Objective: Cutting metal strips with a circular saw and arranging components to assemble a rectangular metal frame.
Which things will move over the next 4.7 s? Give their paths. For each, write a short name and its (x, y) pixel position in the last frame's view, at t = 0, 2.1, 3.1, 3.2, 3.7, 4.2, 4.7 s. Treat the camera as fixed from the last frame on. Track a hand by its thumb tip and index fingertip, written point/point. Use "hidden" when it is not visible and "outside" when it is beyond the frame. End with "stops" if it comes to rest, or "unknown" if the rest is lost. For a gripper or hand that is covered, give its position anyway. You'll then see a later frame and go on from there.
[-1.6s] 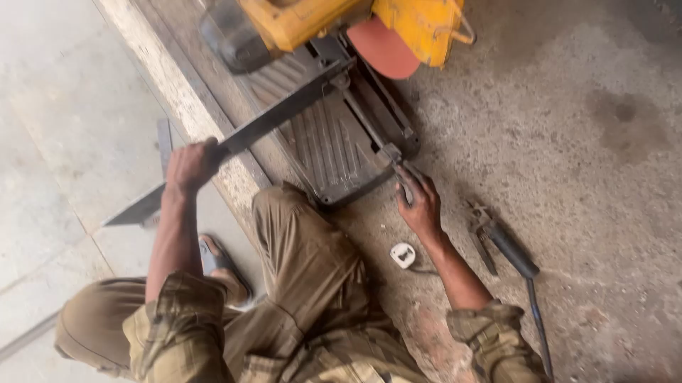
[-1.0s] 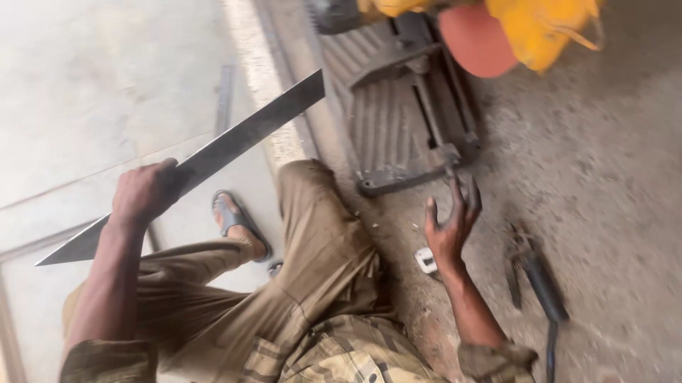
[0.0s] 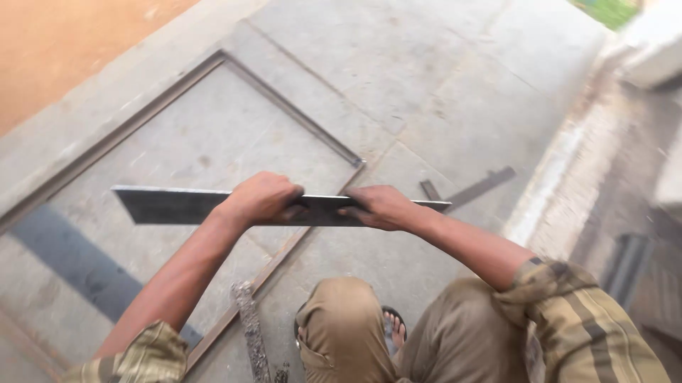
shiny flat steel strip: (286, 210) (264, 204) (261, 201) (262, 201) (262, 200) (244, 192) (121, 221)
left hand: (300, 211)/(288, 202) outside outside outside outside outside outside
right hand: (345, 214)/(349, 200) (263, 211)/(264, 181) (261, 205)/(259, 171) (260, 206)/(260, 172) (262, 206)/(263, 174) (255, 210)/(240, 169) (241, 255)/(238, 251)

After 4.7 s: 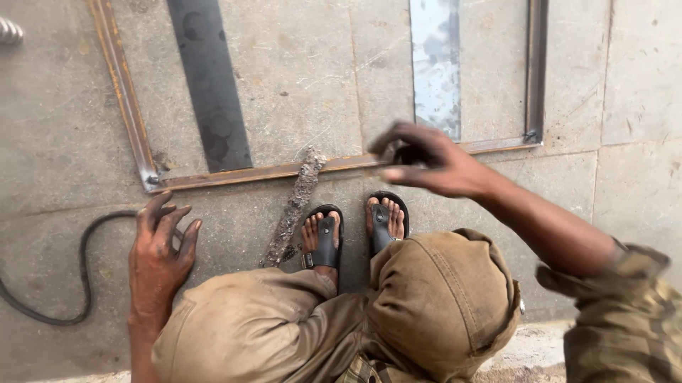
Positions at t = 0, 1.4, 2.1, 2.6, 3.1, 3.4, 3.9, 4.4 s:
left hand: (199, 225)/(186, 210) (242, 181)/(235, 134) (277, 172)/(295, 159) (274, 161)/(287, 160) (283, 152)/(293, 160) (286, 155)/(295, 161) (296, 161)/(300, 164) (303, 167)/(307, 156)
right hand: (392, 177)/(384, 160) (324, 212)/(292, 204) (340, 192)/(310, 190) (330, 183)/(316, 179) (328, 191)/(316, 185) (332, 191)/(321, 183) (334, 195)/(316, 186) (321, 225)/(295, 216)

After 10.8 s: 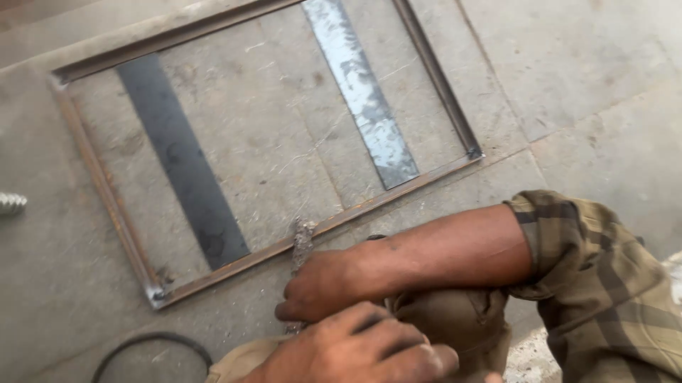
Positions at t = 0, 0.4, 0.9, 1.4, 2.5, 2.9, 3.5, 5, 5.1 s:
shiny flat steel strip: (358, 87) (358, 87) (358, 87) (384, 111) (368, 94) (351, 97) stops
left hand: (413, 382)/(450, 354) (269, 173)/(265, 155) (236, 191)/(225, 178) (237, 223)/(225, 210) (241, 233)/(230, 220) (226, 234)/(215, 224) (231, 243)/(219, 223) (234, 255)/(226, 234) (235, 260)/(229, 239)
right hand: (307, 324)/(298, 317) (339, 208)/(337, 195) (412, 163)/(421, 147) (376, 171)/(397, 128) (380, 172)/(398, 128) (379, 170)/(395, 127) (379, 170)/(395, 133) stops

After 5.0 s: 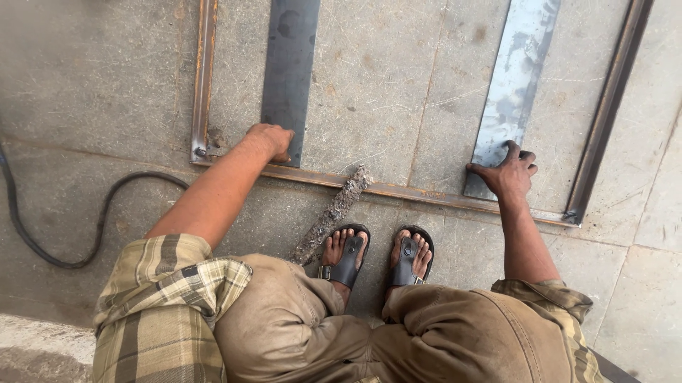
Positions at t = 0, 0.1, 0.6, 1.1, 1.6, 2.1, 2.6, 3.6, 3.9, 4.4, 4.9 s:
shiny flat steel strip: (514, 85) (515, 84) (513, 87) (512, 87) (512, 88) (513, 88) (512, 88) (511, 72) (512, 70) (499, 78) (499, 78)
left hand: (287, 158)/(290, 133) (286, 163)/(291, 139) (280, 164)/(290, 140) (277, 165)/(290, 139) (277, 165)/(289, 140) (278, 166)/(290, 140) (276, 163)/(285, 138) (275, 163)/(285, 138) (274, 158)/(283, 134) outside outside
right hand: (467, 170)/(511, 144) (466, 170)/(510, 143) (466, 169)/(509, 144) (466, 169)/(508, 144) (466, 170)/(508, 144) (466, 170)/(508, 144) (464, 170)/(507, 144) (464, 170)/(506, 144) (465, 170)/(507, 144) (474, 148)/(504, 130) (490, 179)/(506, 171)

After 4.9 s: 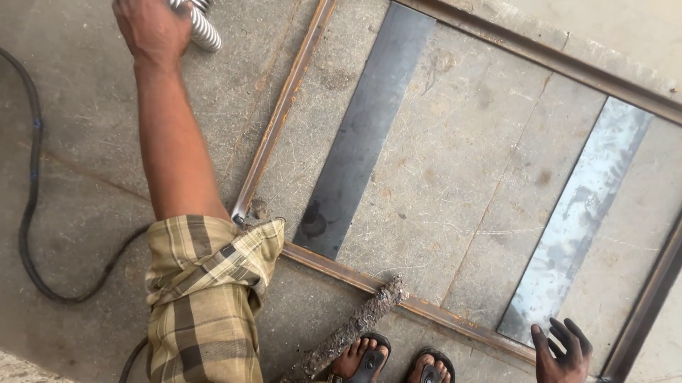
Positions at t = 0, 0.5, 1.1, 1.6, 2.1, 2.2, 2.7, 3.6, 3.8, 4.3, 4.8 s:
silver coil spring: (192, 21) (190, 69) (416, 231) (430, 252) (430, 252) (433, 252) (448, 270) (442, 258) (447, 264) (426, 248) hidden
left hand: (187, 14)/outside (167, 27)/(164, 6) (378, 204)/(373, 183) (373, 230)/(378, 213) (378, 242)/(376, 234) (385, 240)/(382, 225) (448, 305)/(464, 304) (436, 283)/(444, 263) (440, 285)/(452, 251) (437, 270)/(430, 230) (427, 267)/(422, 241)
right hand: (532, 328)/(550, 322) (530, 331)/(548, 322) (475, 284)/(488, 267) (471, 285)/(487, 269) (471, 289)/(480, 278) (470, 293)/(479, 279) (454, 289)/(464, 271) (442, 287)/(463, 253) (448, 289)/(472, 249) unknown

